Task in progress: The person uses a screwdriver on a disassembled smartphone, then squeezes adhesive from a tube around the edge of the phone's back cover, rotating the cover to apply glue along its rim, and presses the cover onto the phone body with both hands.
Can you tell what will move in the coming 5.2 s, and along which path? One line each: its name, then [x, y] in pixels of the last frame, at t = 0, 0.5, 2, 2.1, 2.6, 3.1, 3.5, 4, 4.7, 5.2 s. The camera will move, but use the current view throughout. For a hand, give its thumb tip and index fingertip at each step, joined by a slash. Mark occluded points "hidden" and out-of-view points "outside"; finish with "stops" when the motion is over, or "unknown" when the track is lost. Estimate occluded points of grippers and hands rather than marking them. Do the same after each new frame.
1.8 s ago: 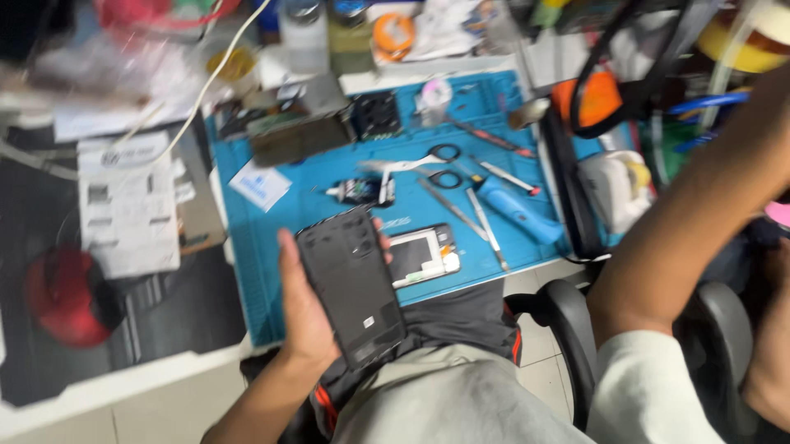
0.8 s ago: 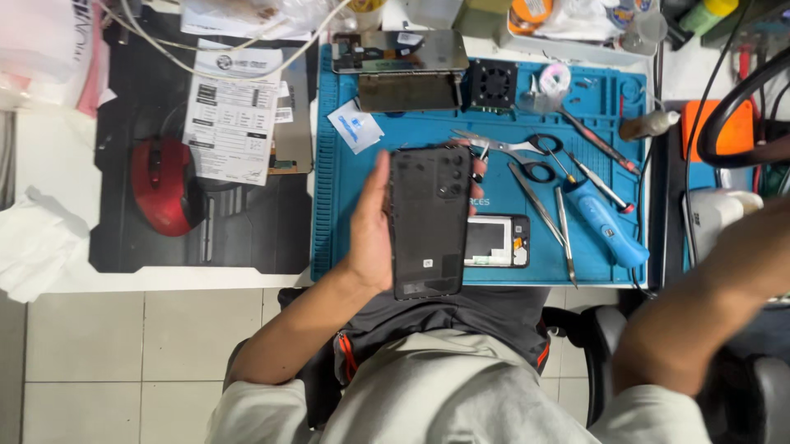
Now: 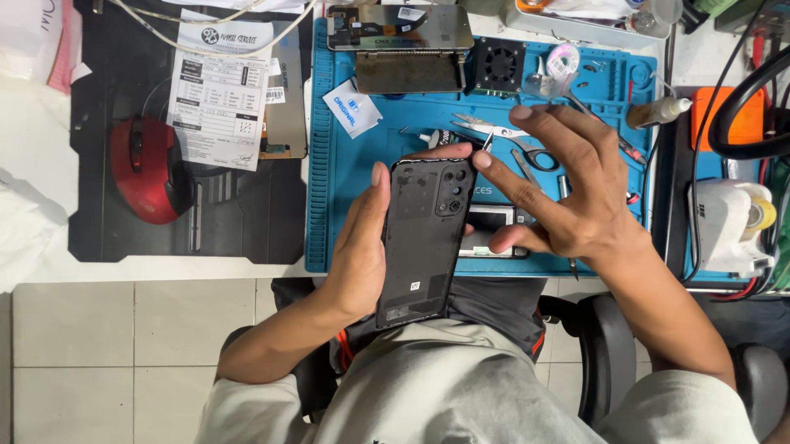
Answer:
black phone back cover: [423, 243] [426, 244] [418, 237] [421, 242] [425, 244] [410, 231] [394, 220] [351, 195] [331, 188] [331, 192]
left hand: [374, 163]/[460, 156] [383, 163]/[465, 151] [361, 148]/[445, 148] [368, 152]/[454, 152] [374, 156]/[458, 159] [346, 142]/[430, 134] [320, 140]/[402, 122] [245, 152]/[318, 114] [211, 158]/[286, 113] [211, 162]/[280, 111]
right hand: [480, 247]/[477, 156] [470, 260]/[478, 170] [476, 357]/[456, 264] [479, 339]/[464, 245] [485, 287]/[481, 179] [462, 354]/[457, 261] [445, 340]/[457, 281] [437, 364]/[445, 258] [409, 385]/[396, 290] [427, 346]/[422, 257]

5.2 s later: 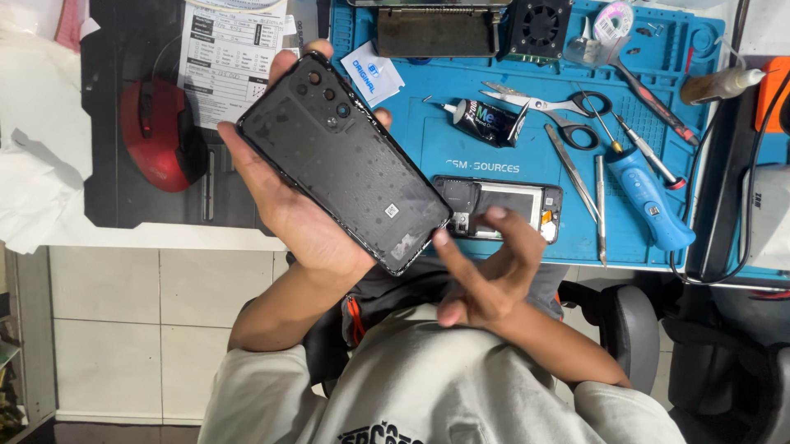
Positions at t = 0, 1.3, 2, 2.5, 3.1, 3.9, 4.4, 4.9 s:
black phone back cover: [346, 164] [452, 218] [473, 244] [501, 231] [497, 224] [488, 205] [502, 213] [497, 204]
left hand: [223, 128]/[294, 75] [323, 179]/[398, 160] [295, 202]/[459, 201] [427, 220]/[517, 213] [426, 242]/[490, 204] [414, 220]/[474, 188] [429, 233]/[495, 191] [426, 227]/[483, 182]
right hand: [439, 327]/[438, 236] [511, 299]/[659, 169] [527, 329]/[665, 160] [597, 262]/[651, 156] [563, 209]/[594, 191] [491, 326]/[506, 257] [549, 272]/[586, 190] [496, 324]/[523, 239]

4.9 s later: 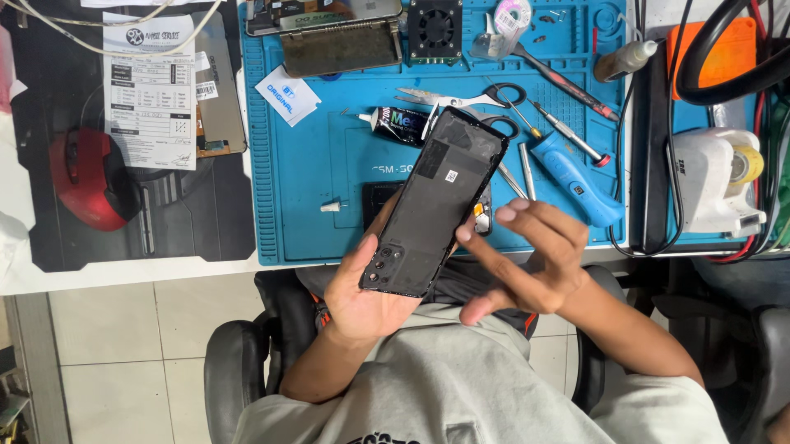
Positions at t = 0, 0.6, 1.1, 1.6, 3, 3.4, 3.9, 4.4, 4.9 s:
black phone back cover: [434, 203] [437, 200] [434, 183] [425, 177] [378, 196] [354, 210] [352, 218] [353, 220] [347, 225]
left hand: [366, 235]/[421, 184] [374, 235]/[427, 178] [371, 212]/[420, 161] [366, 211]/[404, 147] [338, 219]/[375, 142] [294, 257]/[325, 160] [290, 266]/[322, 167] [290, 266]/[331, 170] [284, 266]/[315, 178]
right hand: [453, 322]/[468, 235] [464, 290]/[486, 202] [465, 349]/[458, 250] [454, 370]/[443, 276] [452, 329]/[456, 241] [461, 347]/[449, 247] [479, 397]/[430, 297] [479, 390]/[433, 295] [478, 342]/[454, 250]

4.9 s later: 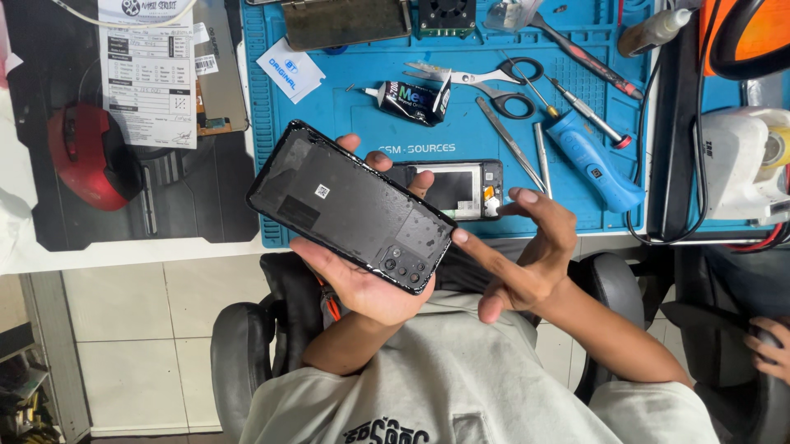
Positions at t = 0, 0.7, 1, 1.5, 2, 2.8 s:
black phone back cover: [352, 207] [381, 200] [369, 195] [402, 205] [424, 215] [472, 264]
left hand: [287, 248]/[319, 159] [307, 214]/[378, 140] [299, 213]/[366, 137] [334, 207]/[424, 144] [359, 215]/[450, 147] [457, 244]/[511, 250]
right hand: [484, 329]/[461, 235] [482, 330]/[468, 231] [486, 349]/[469, 245] [490, 330]/[472, 220] [501, 310]/[489, 186] [528, 188]/[490, 135]

